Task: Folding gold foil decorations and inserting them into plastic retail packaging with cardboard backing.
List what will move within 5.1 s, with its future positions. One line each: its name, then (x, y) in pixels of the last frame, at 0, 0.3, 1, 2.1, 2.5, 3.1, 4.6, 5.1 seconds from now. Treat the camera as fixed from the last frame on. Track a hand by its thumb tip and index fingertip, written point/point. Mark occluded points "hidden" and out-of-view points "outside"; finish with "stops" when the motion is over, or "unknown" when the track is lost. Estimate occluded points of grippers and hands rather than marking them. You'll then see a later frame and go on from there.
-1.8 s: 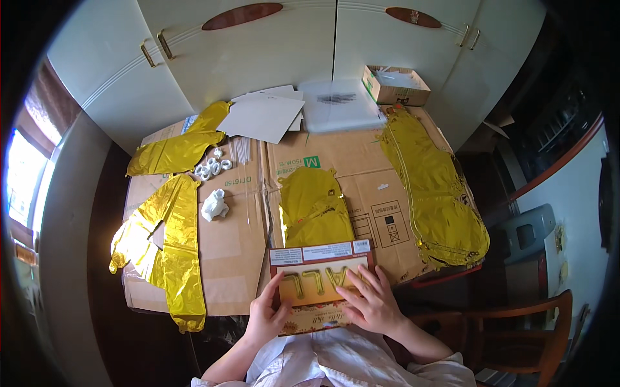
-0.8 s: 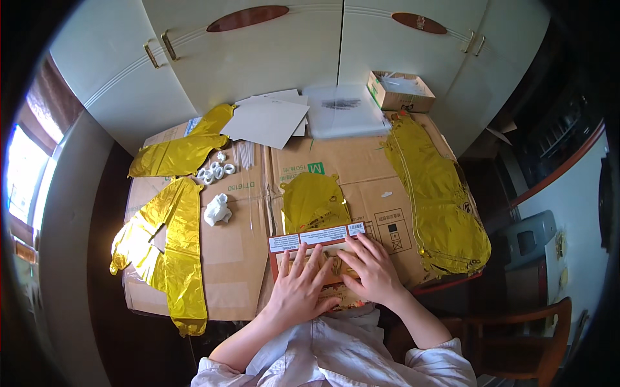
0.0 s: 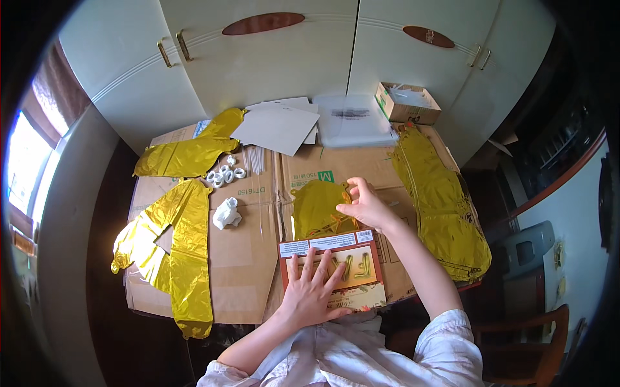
FALL printed backing card: hidden hidden (329, 274) (338, 286) stops
folded gold foil balloon: (322, 209) (319, 210) (319, 215) (333, 262) (344, 265) (345, 267) (344, 262) (340, 264)
right hand: (337, 206)/(349, 183) (337, 214)/(346, 187) (335, 230)/(339, 215) (350, 264)/(343, 262) (349, 266)/(349, 263) (361, 273)/(353, 257) (355, 296)/(353, 262) (348, 260)/(349, 237)

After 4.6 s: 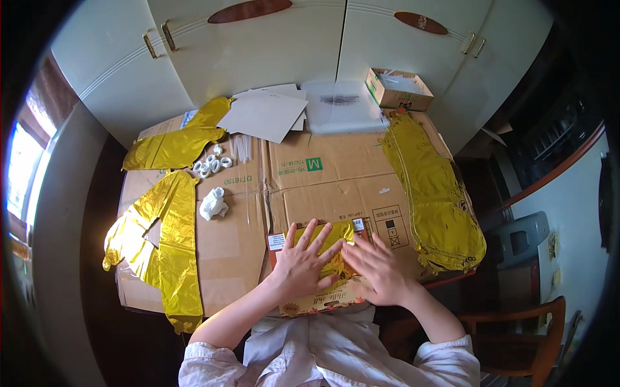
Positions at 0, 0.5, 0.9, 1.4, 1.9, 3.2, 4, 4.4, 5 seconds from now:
FALL printed backing card: (322, 281) (322, 281) (322, 281) (322, 281) (322, 281) (417, 227) (410, 225) stops
folded gold foil balloon: (331, 252) (329, 257) (321, 259) (318, 255) (321, 263) (328, 267) (320, 270) (322, 268) (323, 288)
left hand: (337, 275)/(342, 239) (337, 281)/(332, 239) (323, 289)/(299, 238) (306, 277)/(286, 235) (341, 252)/(351, 216) (344, 256)/(362, 233) (334, 248)/(355, 224) (338, 246)/(357, 223) (303, 330)/(311, 286)
right hand: (347, 287)/(344, 251) (338, 249)/(339, 226) (335, 252)/(339, 226) (334, 252)/(335, 227) (340, 251)/(342, 231) (441, 257)/(438, 254) (331, 299)/(337, 259) (332, 297)/(337, 260) (349, 305)/(341, 287)

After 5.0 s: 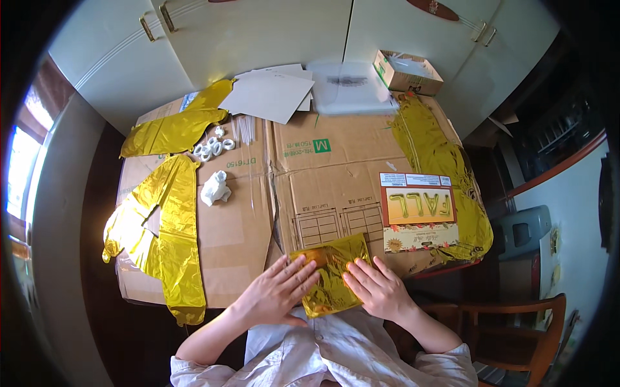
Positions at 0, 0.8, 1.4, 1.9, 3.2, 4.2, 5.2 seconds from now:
FALL printed backing card: (418, 212) (418, 212) (418, 212) (418, 212) (415, 226) (347, 234) (339, 254)
folded gold foil balloon: (330, 275) (324, 238) (318, 234) (316, 234) (248, 217) (313, 240) (336, 257)
left hand: (309, 320)/(318, 273) (295, 235)/(305, 230) (278, 219)/(299, 217) (283, 225)/(298, 219) (212, 235)/(226, 217) (291, 257)/(297, 243) (271, 269)/(268, 243)
right hand: (356, 293)/(349, 274) (359, 232)/(349, 226) (345, 222)/(346, 228) (342, 227)/(335, 222) (439, 263)/(437, 246) (358, 244)/(358, 240) (363, 255)/(359, 235)

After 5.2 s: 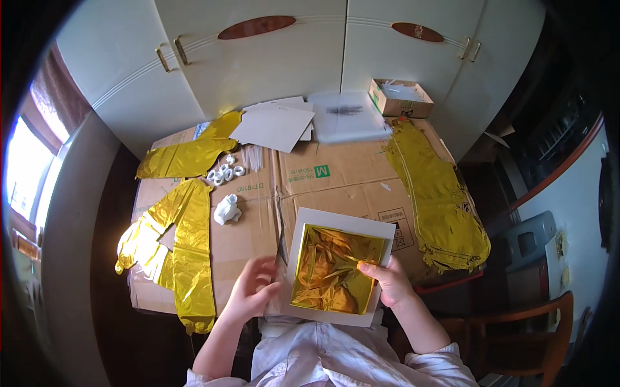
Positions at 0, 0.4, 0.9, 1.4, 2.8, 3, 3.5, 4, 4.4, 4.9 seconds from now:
FALL printed backing card: (339, 267) (337, 278) (328, 270) (307, 271) (270, 222) (274, 224) (296, 243) (294, 243) (293, 256) (295, 292)
folded gold foil balloon: (336, 270) (336, 278) (325, 272) (303, 274) (273, 224) (276, 226) (297, 243) (296, 245) (291, 259) (294, 298)
clear plastic packaging bag: hidden hidden hidden hidden (351, 162) (351, 164) (345, 175) (324, 193) (304, 234) (298, 279)
left hand: (277, 280)/(274, 258) (302, 280)/(313, 272) (294, 285)/(304, 277) (273, 294)/(282, 284) (267, 250)/(268, 242) (270, 251)/(272, 243) (288, 269)/(291, 262) (291, 268)/(298, 260) (287, 286)/(287, 275) (302, 335)/(314, 334)
right hand: (361, 267)/(357, 249) (357, 269)/(353, 251) (356, 274)/(350, 253) (360, 155)/(356, 136) (348, 190)/(350, 192) (347, 189)/(349, 191) (327, 194)/(328, 193) (317, 219)/(318, 219) (303, 260)/(297, 254) (306, 308)/(301, 303)

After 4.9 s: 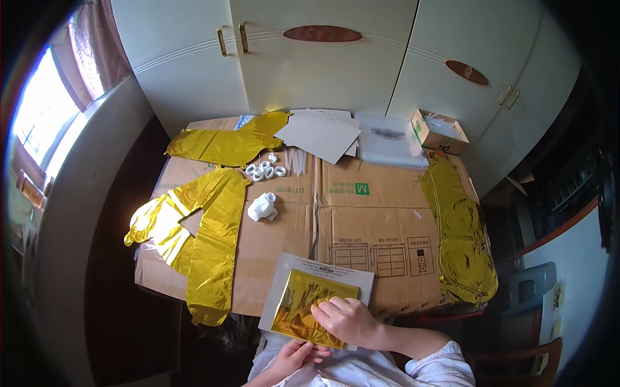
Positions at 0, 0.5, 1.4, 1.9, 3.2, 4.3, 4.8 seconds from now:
FALL printed backing card: (317, 300) (325, 285) (329, 282) (334, 273) (340, 262) (347, 244) (348, 242)
folded gold foil balloon: (312, 306) (321, 292) (329, 285) (334, 278) (340, 268) (347, 245) (348, 246)
clear plastic packaging bag: (320, 288) (326, 283) (330, 282) (334, 275) (340, 265) (347, 247) (348, 247)
left hand: (309, 343)/(322, 344) (314, 327)/(319, 324) (314, 326)/(324, 327) (318, 326)/(328, 328) (254, 175)/(253, 174) (347, 303)/(344, 278) (349, 309)/(347, 276)
right hand: (325, 317)/(321, 311) (329, 315)/(324, 307) (325, 327)/(316, 308) (322, 315)/(315, 298) (348, 302)/(342, 288) (360, 269)/(357, 262) (358, 275)/(356, 268)

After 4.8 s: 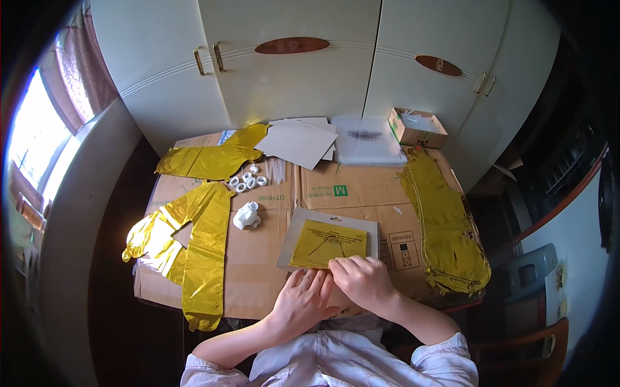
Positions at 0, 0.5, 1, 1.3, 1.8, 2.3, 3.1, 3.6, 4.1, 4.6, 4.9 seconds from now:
FALL printed backing card: (328, 242) (328, 244) (329, 249) (330, 253) (330, 254) (332, 254) (338, 254) stops
folded gold foil balloon: (328, 246) (328, 248) (330, 255) (330, 259) (327, 258) (327, 259) (338, 259) stops
clear plastic packaging bag: (328, 247) (328, 248) (330, 255) (330, 259) (328, 258) (329, 259) (338, 259) stops
left hand: (336, 306)/(330, 274) (337, 313)/(323, 280) (343, 309)/(331, 281) (318, 335)/(313, 307) (326, 317)/(315, 279) (270, 207)/(267, 207) (271, 180)/(266, 175) (254, 179)/(250, 179) (259, 171)/(253, 167) (198, 175)/(192, 173) (249, 209)/(246, 205)
right hand: (341, 273)/(338, 266) (337, 276)/(338, 274) (339, 287)/(335, 276) (332, 296)/(333, 284) (318, 273)/(324, 246) (317, 276)/(321, 248) (322, 282)/(322, 264) (321, 284)/(321, 266) (322, 283)/(322, 266) (322, 284)/(323, 264) (323, 291)/(323, 271)

